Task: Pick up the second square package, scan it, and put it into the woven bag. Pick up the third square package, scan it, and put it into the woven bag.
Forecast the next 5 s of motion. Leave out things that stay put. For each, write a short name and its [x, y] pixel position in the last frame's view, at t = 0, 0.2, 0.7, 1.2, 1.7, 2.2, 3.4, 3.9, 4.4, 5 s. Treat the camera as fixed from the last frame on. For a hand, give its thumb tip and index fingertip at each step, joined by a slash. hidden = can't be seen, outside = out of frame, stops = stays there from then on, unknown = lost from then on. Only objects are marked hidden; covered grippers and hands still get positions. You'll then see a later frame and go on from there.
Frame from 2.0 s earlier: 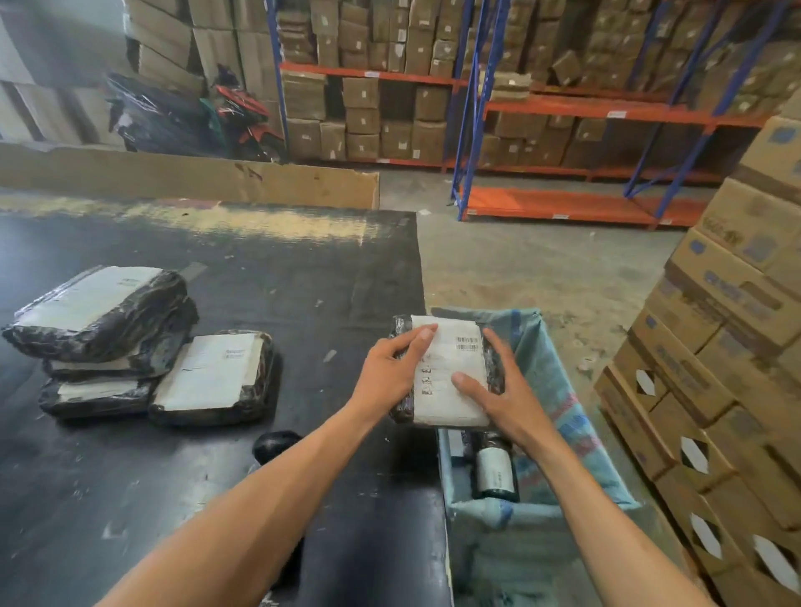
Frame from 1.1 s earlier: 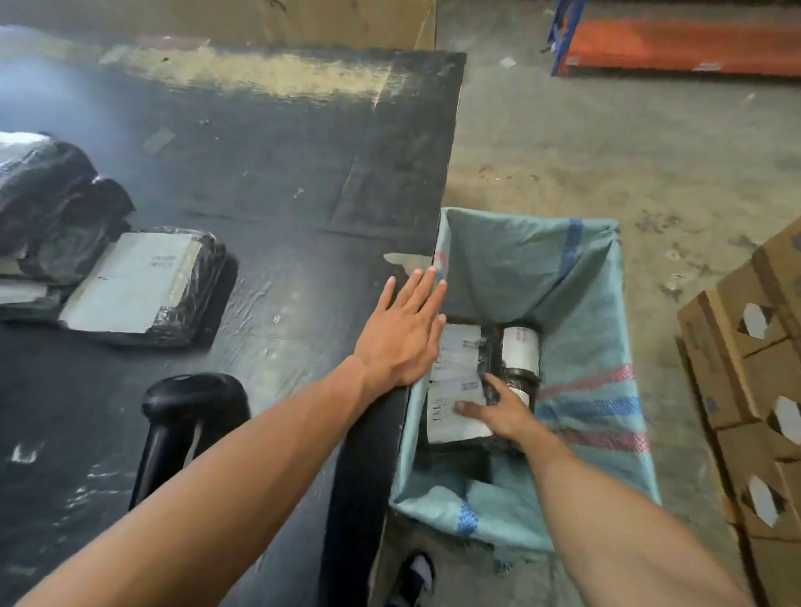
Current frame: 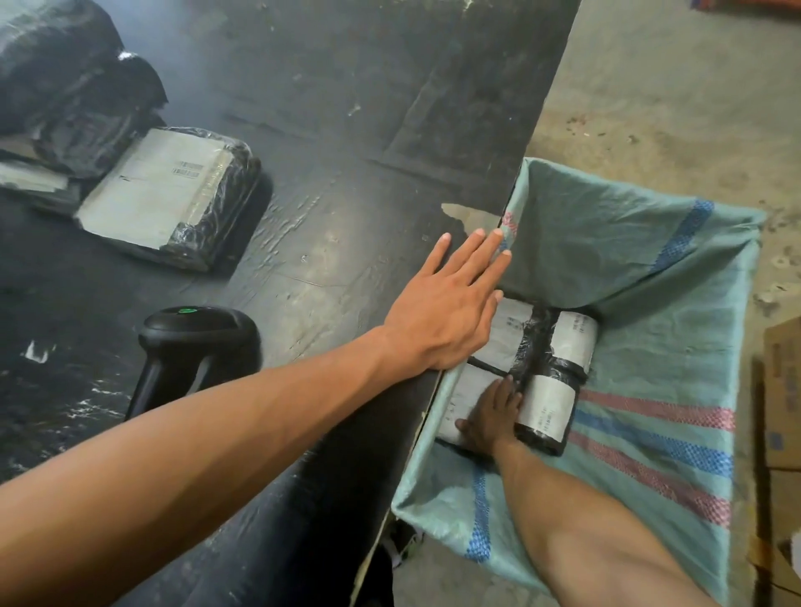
black-wrapped square package with white label: [169, 196] [169, 196] [169, 196] [169, 196] [169, 196] [169, 196] [175, 295] [194, 294] [114, 243] [36, 172]
black handheld barcode scanner: [179, 369] [179, 369] [179, 369] [179, 369] [179, 369] [179, 369] [203, 346] [190, 371] [65, 337] outside
left hand: [495, 290]/[502, 246] [494, 292]/[501, 247] [491, 292]/[501, 247] [491, 291]/[503, 245] [467, 315]/[477, 291] [205, 166]/[207, 135] [139, 286]/[144, 238] [145, 287]/[173, 207] [78, 249]/[67, 172] outside
right hand: [456, 418]/[506, 386] [454, 420]/[497, 380] [449, 425]/[485, 375] [503, 384]/[538, 351] [532, 374]/[577, 340] [308, 255]/[373, 225] [152, 230]/[211, 272] [142, 251]/[207, 294] outside/[98, 251] outside

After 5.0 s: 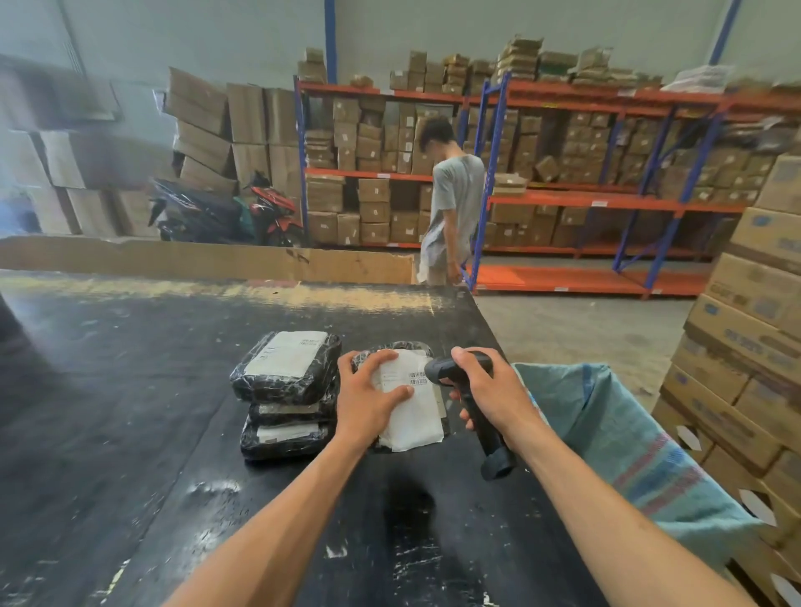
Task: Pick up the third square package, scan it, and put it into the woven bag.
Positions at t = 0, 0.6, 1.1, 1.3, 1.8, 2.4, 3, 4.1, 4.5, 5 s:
black-wrapped square package with white label: [399, 397] [401, 400] [398, 400] [383, 385] [356, 380] [492, 383] [608, 415] [536, 467] stops
black handheld barcode scanner: [476, 408] [481, 411] [485, 416] [482, 445] [401, 498] [405, 490] stops
left hand: [412, 390]/[398, 359] [412, 394]/[398, 362] [411, 392]/[395, 362] [395, 376]/[378, 351] [364, 374]/[345, 345] [495, 373]/[477, 348] [569, 386]/[538, 375] [547, 414]/[530, 394] stops
right hand: [456, 345]/[458, 354] [463, 352]/[466, 357] [468, 355]/[470, 363] [458, 386]/[471, 391] [381, 448]/[408, 446] [514, 402]/[525, 355] [612, 425]/[616, 391] [530, 473]/[536, 449] [536, 498]/[525, 464] [531, 492]/[520, 463]

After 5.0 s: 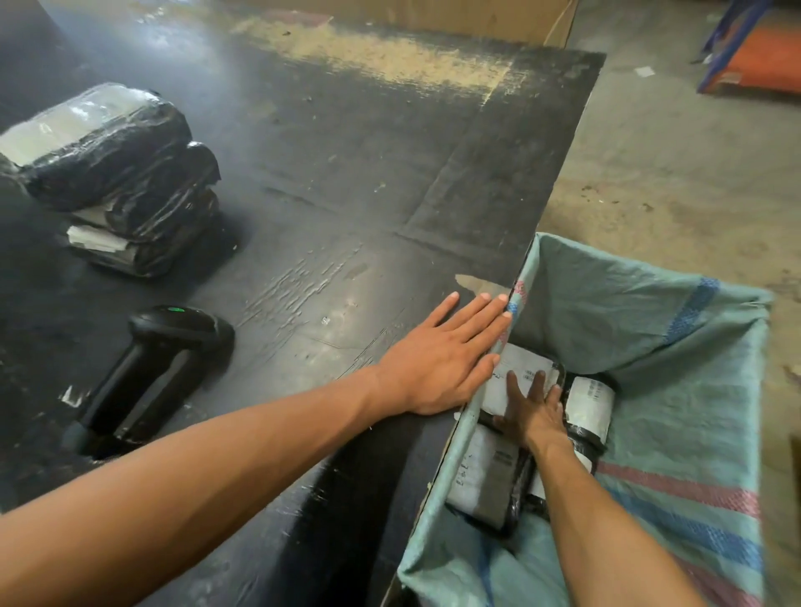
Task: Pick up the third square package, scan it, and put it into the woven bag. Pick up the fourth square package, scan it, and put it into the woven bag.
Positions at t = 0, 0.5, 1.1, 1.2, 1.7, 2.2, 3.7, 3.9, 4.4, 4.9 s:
thick black-wrapped square package with white label: [90, 144] [90, 144] [90, 144] [90, 144] [90, 144] [113, 145] [75, 169] [73, 175] [24, 152] [15, 155]
black handheld barcode scanner: [138, 373] [138, 373] [138, 373] [138, 373] [138, 373] [132, 378] outside outside outside outside
left hand: [494, 354]/[505, 308] [495, 356]/[507, 309] [397, 346]/[397, 302] [353, 309]/[352, 269] [95, 144]/[100, 117] [76, 145]/[91, 120] [35, 174]/[24, 75] [32, 178]/[20, 89] outside outside
right hand: [494, 412]/[510, 371] [537, 430]/[572, 404] [453, 411]/[531, 384] [398, 377]/[486, 350] [137, 269]/[237, 240] [114, 329]/[190, 327] outside/[46, 168] outside/[20, 152] outside outside

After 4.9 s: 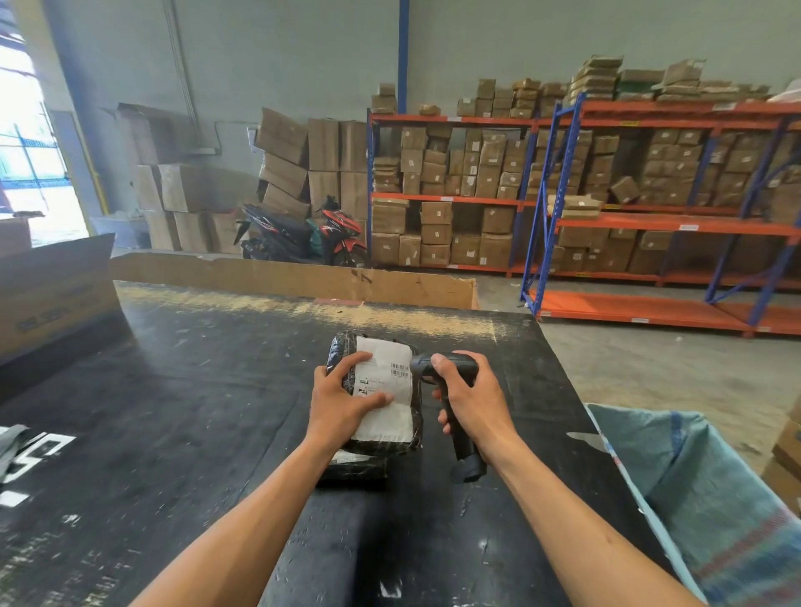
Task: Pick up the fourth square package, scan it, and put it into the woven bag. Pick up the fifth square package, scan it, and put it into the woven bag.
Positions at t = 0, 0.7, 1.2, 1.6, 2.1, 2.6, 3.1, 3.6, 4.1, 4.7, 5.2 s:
thick black-wrapped square package with white label: [374, 393] [356, 395] [447, 390] [635, 438] [733, 505] [695, 583] [659, 585] [650, 595] [670, 597] [670, 597] hidden
black handheld barcode scanner: [456, 409] [436, 539] stops
left hand: [392, 397]/[372, 358] [374, 392]/[346, 359] [458, 395]/[428, 358] [610, 412]/[597, 396] [654, 468]/[626, 451] [640, 487]/[621, 456] [640, 487]/[621, 460] [638, 490]/[621, 462] [639, 488]/[622, 459] [641, 494]/[620, 471] [555, 439]/[531, 435]
right hand: [436, 356]/[449, 354] [408, 485]/[434, 479] [504, 451]/[509, 425] [627, 441]/[637, 407] [724, 511]/[725, 482] [669, 579]/[658, 557] [638, 586]/[639, 559] [637, 598]/[639, 564] [658, 585]/[662, 570] [686, 546]/[691, 528] [628, 465]/[642, 467]

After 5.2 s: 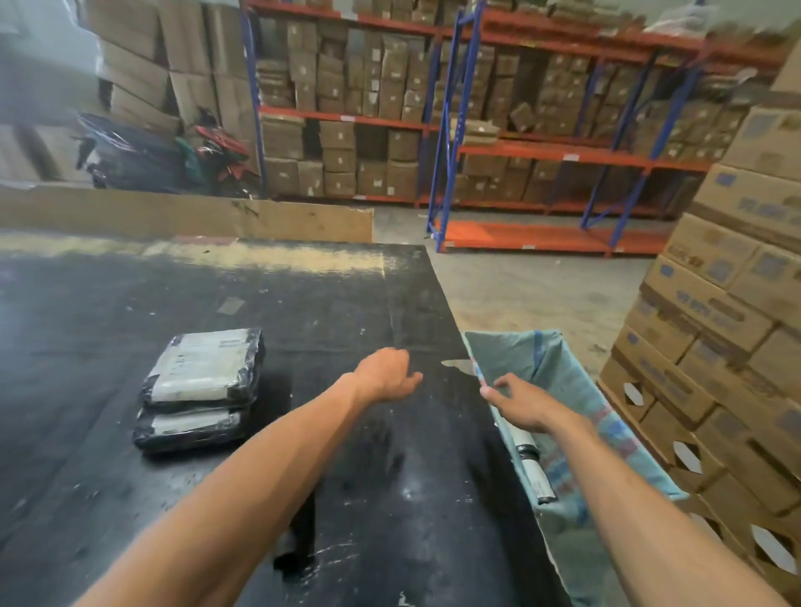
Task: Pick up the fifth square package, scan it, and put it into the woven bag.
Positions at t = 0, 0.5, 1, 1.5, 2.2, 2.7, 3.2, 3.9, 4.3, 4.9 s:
black-wrapped square package with white label: [205, 368] [205, 368] [210, 366] [225, 363] [221, 355] [198, 360] [185, 366] [178, 367] [230, 368] [481, 368]
black handheld barcode scanner: [295, 532] [295, 532] [283, 497] [306, 468] [309, 387] [260, 378] [252, 386] [284, 479] [284, 493] [284, 493]
left hand: [418, 372]/[397, 370] [247, 338]/[222, 355] [213, 370]/[187, 352] [234, 370]/[209, 331] [222, 357]/[204, 333] [204, 365]/[179, 335] [194, 369]/[168, 341] [186, 367]/[157, 343] [235, 370]/[210, 346] [459, 344]/[465, 342]
right hand: [481, 388]/[496, 386] [329, 379]/[358, 383] [245, 437]/[299, 427] [281, 412]/[298, 426] [291, 321]/[302, 341] [245, 312]/[261, 310] [236, 320]/[255, 318] [242, 432]/[281, 426] [274, 427]/[318, 410] [482, 367]/[496, 334]

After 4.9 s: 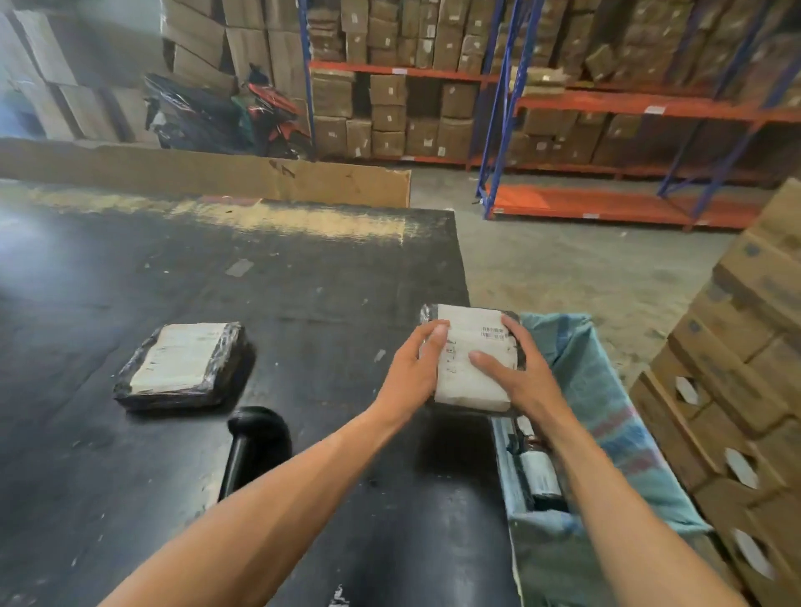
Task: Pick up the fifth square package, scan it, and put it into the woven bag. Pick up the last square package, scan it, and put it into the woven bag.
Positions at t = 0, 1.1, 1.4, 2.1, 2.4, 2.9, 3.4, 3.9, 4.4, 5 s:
black-wrapped square package with white label: [471, 358] [502, 403] [495, 406] [499, 402] [501, 408] [501, 408] hidden hidden hidden hidden
black-wrapped square package with white label: [183, 365] [183, 365] [183, 365] [183, 365] [183, 365] [183, 365] [183, 365] [192, 363] [201, 367] [197, 359]
black handheld barcode scanner: [248, 454] [248, 454] [248, 454] [248, 454] [248, 454] [248, 454] [248, 454] [248, 454] [246, 470] [271, 391]
left hand: [443, 329]/[454, 327] [497, 390]/[487, 362] [496, 391]/[487, 362] [495, 392]/[486, 363] [495, 389]/[486, 360] [491, 403]/[471, 381] [328, 326]/[314, 310] [201, 349]/[175, 337] [204, 357]/[177, 324] [206, 360]/[190, 319]
right hand: [472, 357]/[497, 319] [490, 400]/[505, 381] [486, 405]/[499, 387] [487, 415]/[490, 402] [515, 426]/[525, 413] [525, 410]/[537, 412] [395, 361]/[415, 368] [238, 384]/[280, 393] [222, 442]/[248, 413] [249, 343]/[270, 332]

